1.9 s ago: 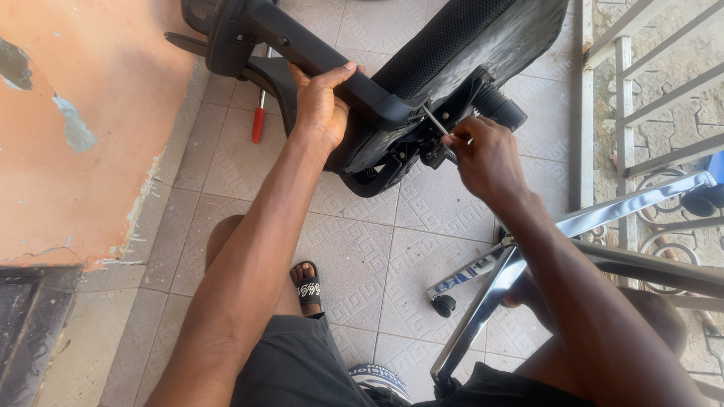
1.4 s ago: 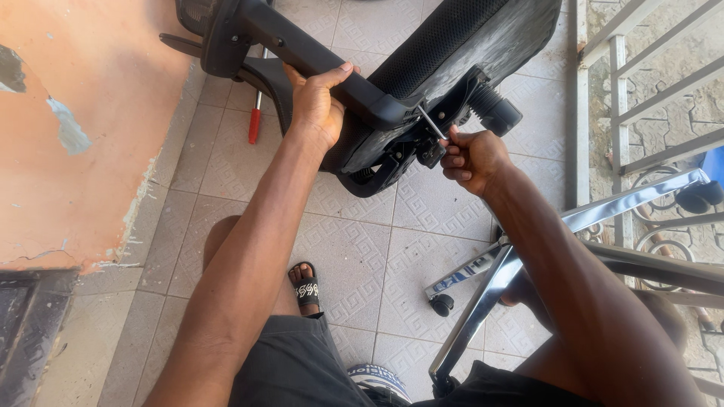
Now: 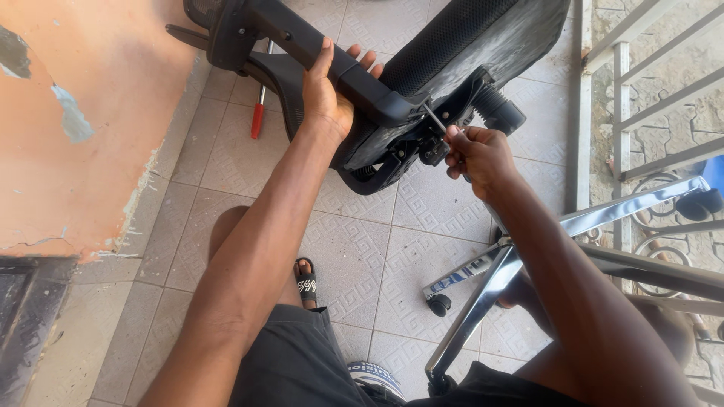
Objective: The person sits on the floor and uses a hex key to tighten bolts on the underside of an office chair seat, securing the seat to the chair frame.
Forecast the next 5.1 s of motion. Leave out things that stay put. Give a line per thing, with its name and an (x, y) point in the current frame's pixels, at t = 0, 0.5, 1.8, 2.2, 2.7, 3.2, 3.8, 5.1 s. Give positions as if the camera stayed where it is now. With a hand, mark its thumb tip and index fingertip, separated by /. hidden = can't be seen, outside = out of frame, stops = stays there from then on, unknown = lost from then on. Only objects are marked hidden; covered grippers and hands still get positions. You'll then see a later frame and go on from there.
silver hex key: (440, 124) (437, 126) (442, 124) (443, 125) (446, 120) (479, 131) (346, 183) hidden
left hand: (328, 43)/(334, 47) (326, 43)/(341, 53) (330, 42)/(350, 57) (334, 44)/(351, 56) (350, 55)/(355, 69) (351, 62)/(350, 85) (310, 169)/(298, 159) (335, 162)/(330, 163)
right hand: (448, 125)/(447, 143) (436, 133)/(443, 135) (450, 142)/(446, 136) (455, 137)/(450, 131) (455, 132)/(438, 126) (488, 146)/(487, 121) (340, 193)/(341, 199) (302, 217)/(310, 220)

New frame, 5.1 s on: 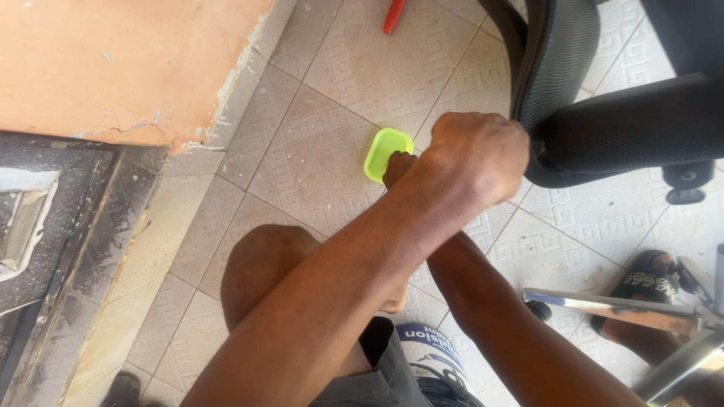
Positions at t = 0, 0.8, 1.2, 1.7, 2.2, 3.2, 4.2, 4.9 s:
silver hex key: hidden outside outside outside outside (671, 198) (659, 202) (683, 189)
left hand: (500, 173)/(485, 164) outside outside outside outside/(712, 114) outside/(695, 3) outside/(702, 28) outside/(707, 24)
right hand: (390, 175)/(398, 182) outside outside outside outside (670, 175)/(642, 179) (716, 174)/(658, 202) (722, 180)/(663, 192)

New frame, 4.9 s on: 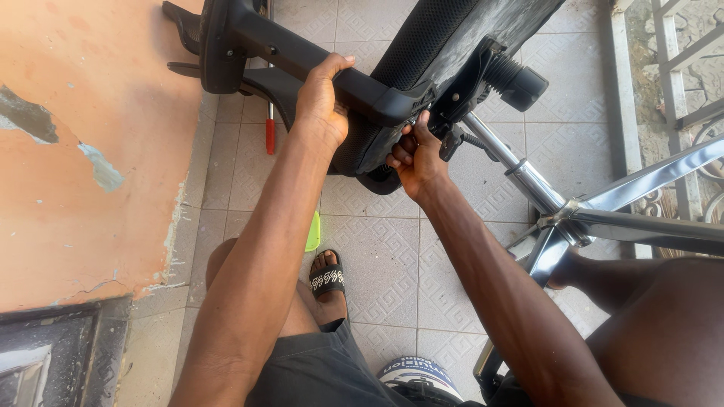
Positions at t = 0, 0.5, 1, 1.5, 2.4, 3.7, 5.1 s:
silver hex key: (416, 127) (427, 120) (416, 131) (424, 120) (431, 129) (419, 136) (427, 131)
right hand: (430, 113)/(407, 133) (423, 119)/(406, 131) (422, 121)/(405, 136) (418, 115)/(405, 136) (422, 114)/(412, 136) (420, 121)/(411, 135) (416, 122)/(408, 132)

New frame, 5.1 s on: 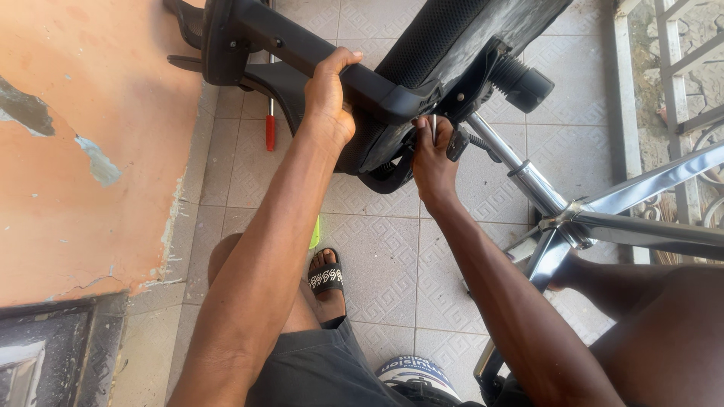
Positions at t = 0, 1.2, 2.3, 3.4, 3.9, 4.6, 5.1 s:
silver hex key: (434, 128) (432, 122) (437, 129) (425, 129) (420, 130) (413, 129) (414, 119)
left hand: (356, 53)/(356, 61) (414, 164)/(394, 184) (413, 123)/(417, 126) (332, 44)/(324, 49) (337, 43)/(327, 42) (335, 40)/(327, 42) (386, 65)/(308, 72)
right hand: (423, 118)/(415, 128) (428, 115)/(413, 133) (423, 124)/(415, 128) (411, 118)/(404, 136) (408, 125)/(416, 131) (420, 118)/(409, 143) (410, 117)/(401, 128)

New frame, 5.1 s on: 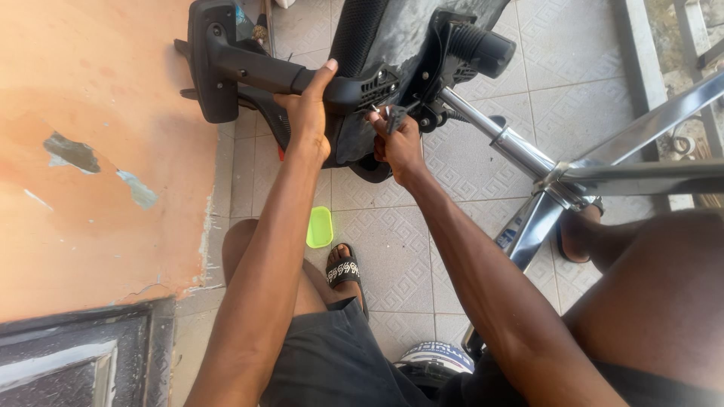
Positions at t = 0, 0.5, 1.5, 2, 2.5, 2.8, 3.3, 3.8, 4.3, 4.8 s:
silver hex key: (379, 113) (391, 115) (407, 81) (405, 35) (404, 37) (405, 41) (401, 36) (404, 40) (394, 45) (386, 50)
small metal bolt: (372, 106) hidden hidden (398, 27) (399, 29) (399, 35) (394, 31) (395, 34) (391, 40) (383, 44)
left hand: (334, 69)/(280, 89) (325, 72)/(282, 77) (358, 31)/(283, 6) outside outside outside outside outside outside outside
right hand: (373, 112)/(369, 123) (382, 116)/(371, 123) (410, 82)/(396, 93) (403, 34)/(389, 42) (404, 38)/(392, 49) (407, 39)/(399, 54) (402, 40)/(393, 52) (402, 40)/(392, 53) (395, 45)/(387, 64) (390, 49)/(381, 73)

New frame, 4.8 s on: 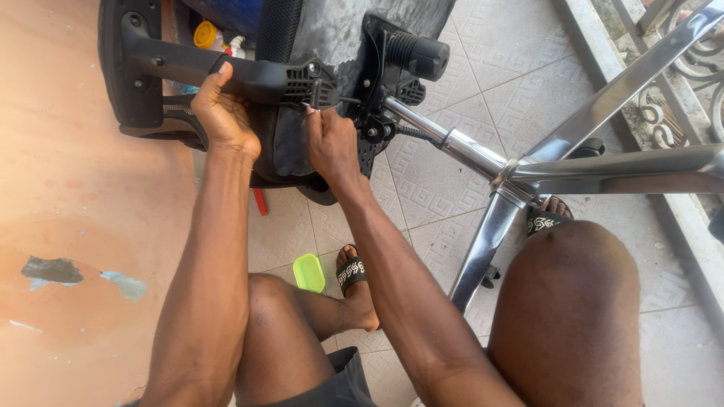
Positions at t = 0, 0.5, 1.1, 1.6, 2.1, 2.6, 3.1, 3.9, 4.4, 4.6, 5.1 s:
silver hex key: (310, 107) (314, 104) (333, 115) (324, 110) (330, 116) (336, 118) (337, 119) (332, 141) (325, 143) stops
small metal bolt: (304, 103) hidden hidden hidden hidden hidden hidden (319, 135) (314, 139) stops
left hand: (223, 66)/(237, 60) (228, 69)/(240, 63) (222, 75)/(240, 70) (233, 75)/(251, 73) (233, 84)/(263, 81) (242, 96)/(267, 95) (243, 95)/(278, 113) (286, 158)/(275, 173) (314, 176)/(322, 184) (317, 153)/(337, 156) (324, 152)/(339, 150)
right hand: (312, 106)/(314, 129) (317, 95)/(311, 126) (302, 106)/(311, 113) (313, 103)/(315, 128) (318, 111)/(321, 121) (326, 116)/(328, 124) (326, 116)/(331, 126) (334, 142)/(333, 144) (323, 143)/(328, 157) (330, 147)/(333, 160) (329, 147)/(329, 161)

